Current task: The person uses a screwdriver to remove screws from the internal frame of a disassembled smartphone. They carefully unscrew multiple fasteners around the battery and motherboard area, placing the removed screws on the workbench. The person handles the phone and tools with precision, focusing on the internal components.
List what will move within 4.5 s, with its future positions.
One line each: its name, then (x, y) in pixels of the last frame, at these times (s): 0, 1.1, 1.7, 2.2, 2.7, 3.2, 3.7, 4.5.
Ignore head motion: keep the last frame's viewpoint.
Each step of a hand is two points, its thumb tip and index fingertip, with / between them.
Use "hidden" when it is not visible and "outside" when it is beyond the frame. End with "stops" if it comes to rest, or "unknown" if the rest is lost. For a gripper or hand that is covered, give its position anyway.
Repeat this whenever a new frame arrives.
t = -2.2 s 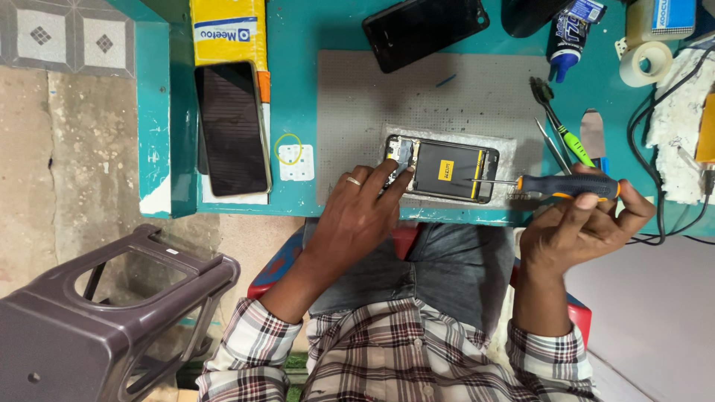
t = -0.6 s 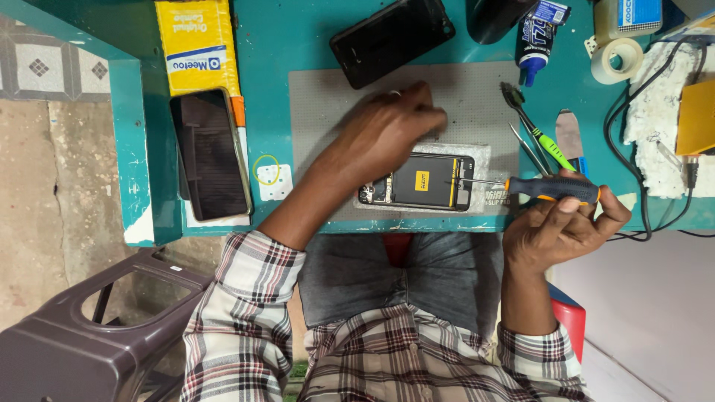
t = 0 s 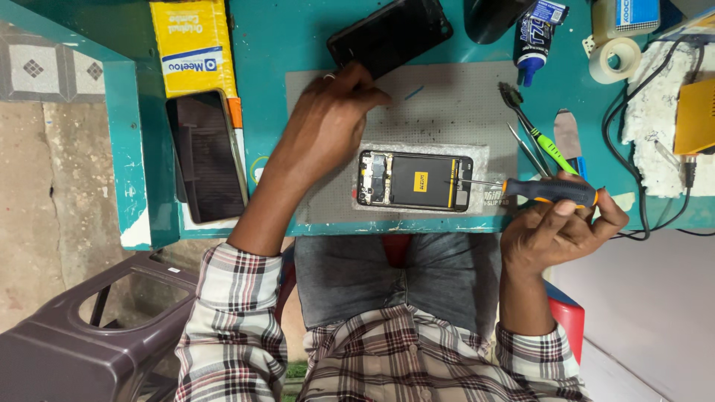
left hand: (357, 110)/(384, 101) (407, 104)/(404, 93) (375, 123)/(358, 90) (367, 108)/(374, 97) (391, 123)/(390, 120) (404, 109)/(399, 107) (400, 112)/(389, 92) (398, 125)/(410, 118)
right hand: (568, 203)/(600, 196) (580, 201)/(613, 190) stops

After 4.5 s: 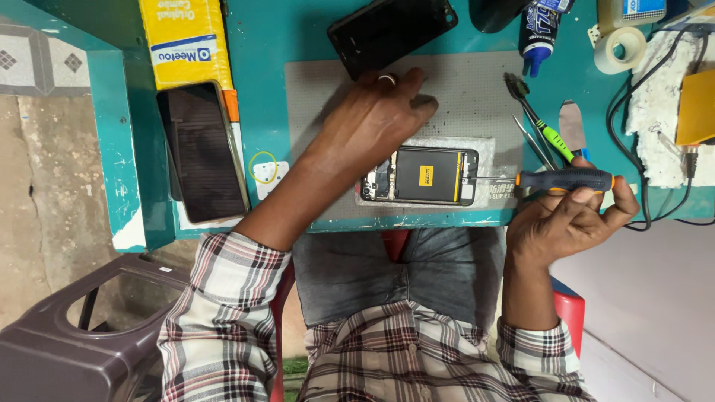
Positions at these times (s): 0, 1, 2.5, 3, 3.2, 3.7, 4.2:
grey and orange screwdriver: (549, 180) (543, 143) (510, 123) (510, 124) (487, 129) (424, 159) (416, 159)
tiny black screw: hidden (420, 136) (397, 149) (404, 152) (403, 163) hidden hidden
left hand: (400, 116)/(412, 110) (413, 139)/(393, 91) (388, 150)/(363, 115) (395, 155)/(369, 120) (399, 165)/(376, 124) (385, 175)/(383, 134) (380, 177)/(378, 132)
right hand: (587, 191)/(620, 181) (600, 171)/(635, 128) (558, 133)/(608, 95) (511, 128)/(610, 91) (471, 141)/(555, 100) (412, 168)/(450, 150) (402, 168)/(429, 150)

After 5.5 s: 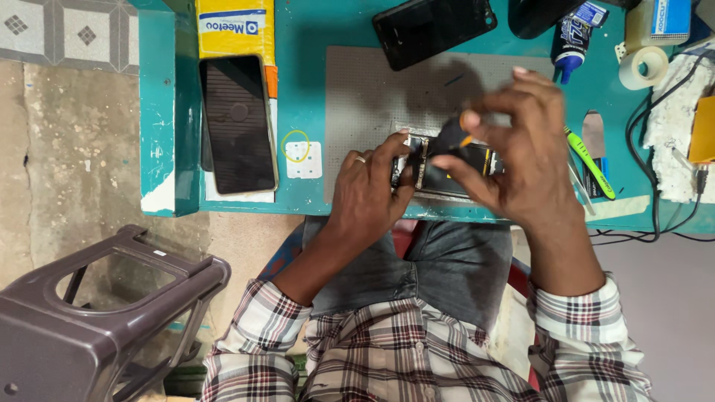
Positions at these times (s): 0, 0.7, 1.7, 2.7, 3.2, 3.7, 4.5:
right hand: (442, 161)/(473, 125) (439, 160)/(477, 127) (433, 155)/(481, 136) (450, 142)/(476, 139) (437, 147)/(474, 143) (452, 141)/(475, 145) (440, 150)/(482, 143)

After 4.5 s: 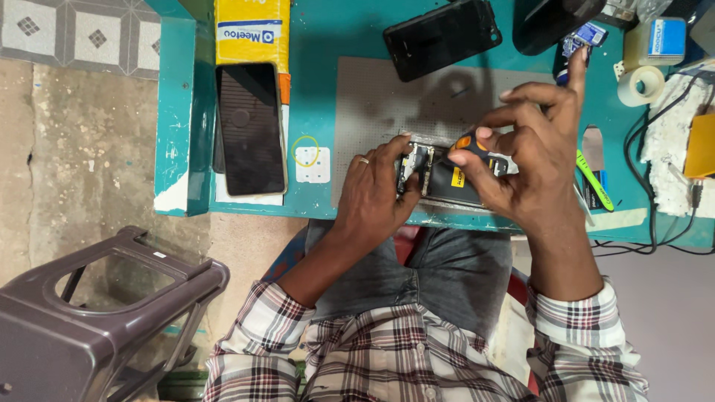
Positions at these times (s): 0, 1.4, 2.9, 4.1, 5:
grey and orange screwdriver: (460, 147) (589, 184) (478, 153) (459, 137) (468, 139)
left hand: (411, 179)/(402, 135) (419, 186)/(425, 162) (415, 183)/(420, 163) (412, 184)/(415, 168) (414, 175)/(415, 155)
right hand: (449, 152)/(489, 147) (593, 189)/(660, 192) (460, 165)/(514, 146) (449, 145)/(471, 126) (460, 147)/(478, 125)

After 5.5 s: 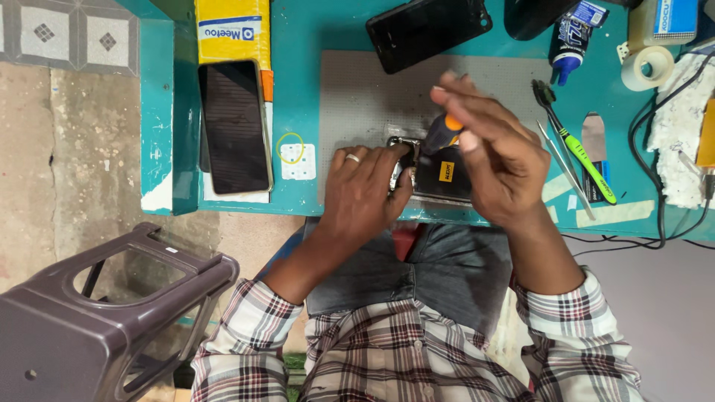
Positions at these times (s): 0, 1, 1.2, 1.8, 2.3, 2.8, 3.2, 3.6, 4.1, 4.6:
grey and orange screwdriver: (439, 135) (510, 135) (539, 153) (550, 173) (557, 172) (555, 171) (565, 168) (571, 164) (566, 157) (564, 159)
left hand: (405, 170)/(401, 148) (412, 166)/(413, 148) (408, 167)/(413, 146) (410, 156)/(423, 139) (405, 95)/(396, 94) (404, 102)/(403, 102) (378, 162)/(369, 145) (388, 144)/(386, 127) (400, 113)/(396, 111) (391, 108)/(392, 100)
right hand: (448, 147)/(454, 113) (529, 142)/(598, 106) (574, 157)/(644, 137) (590, 175)/(634, 162) (597, 180)/(639, 167) (598, 177)/(636, 166) (609, 183)/(632, 168) (607, 177)/(635, 161) (599, 167)/(633, 150) (597, 171)/(630, 154)

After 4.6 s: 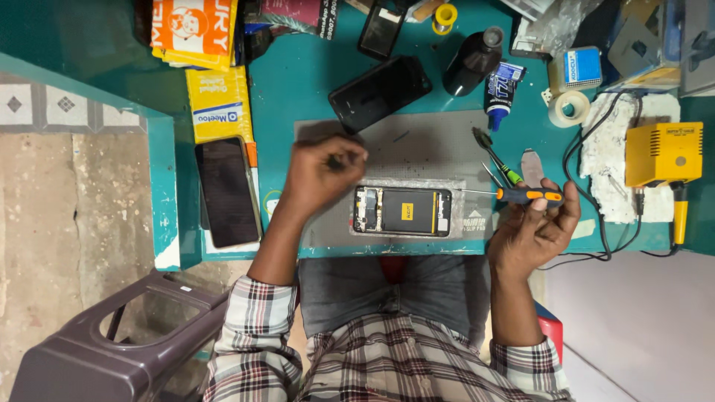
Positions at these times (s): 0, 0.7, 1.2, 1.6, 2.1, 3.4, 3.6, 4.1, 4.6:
grey and orange screwdriver: (515, 194) (516, 199) (517, 199) (517, 201) (443, 265) (410, 237) (381, 191) (358, 190) (356, 194)
tiny black screw: hidden hidden hidden hidden (380, 275) (358, 260) (349, 218) hidden hidden
left hand: (359, 161)/(360, 155) (359, 228)/(364, 159) (371, 238)/(382, 162) (371, 228)/(381, 158) (376, 270)/(357, 238) (358, 259)/(336, 234) (354, 220)/(330, 208) (348, 206)/(325, 177) (350, 206)/(327, 176)
right hand: (542, 204)/(570, 187) (542, 209)/(572, 191) (543, 208)/(573, 190) (544, 210)/(575, 192) (459, 276)/(506, 257) (412, 243)/(451, 215) (383, 207)/(405, 173) (357, 198)/(358, 179) (358, 202)/(355, 185)

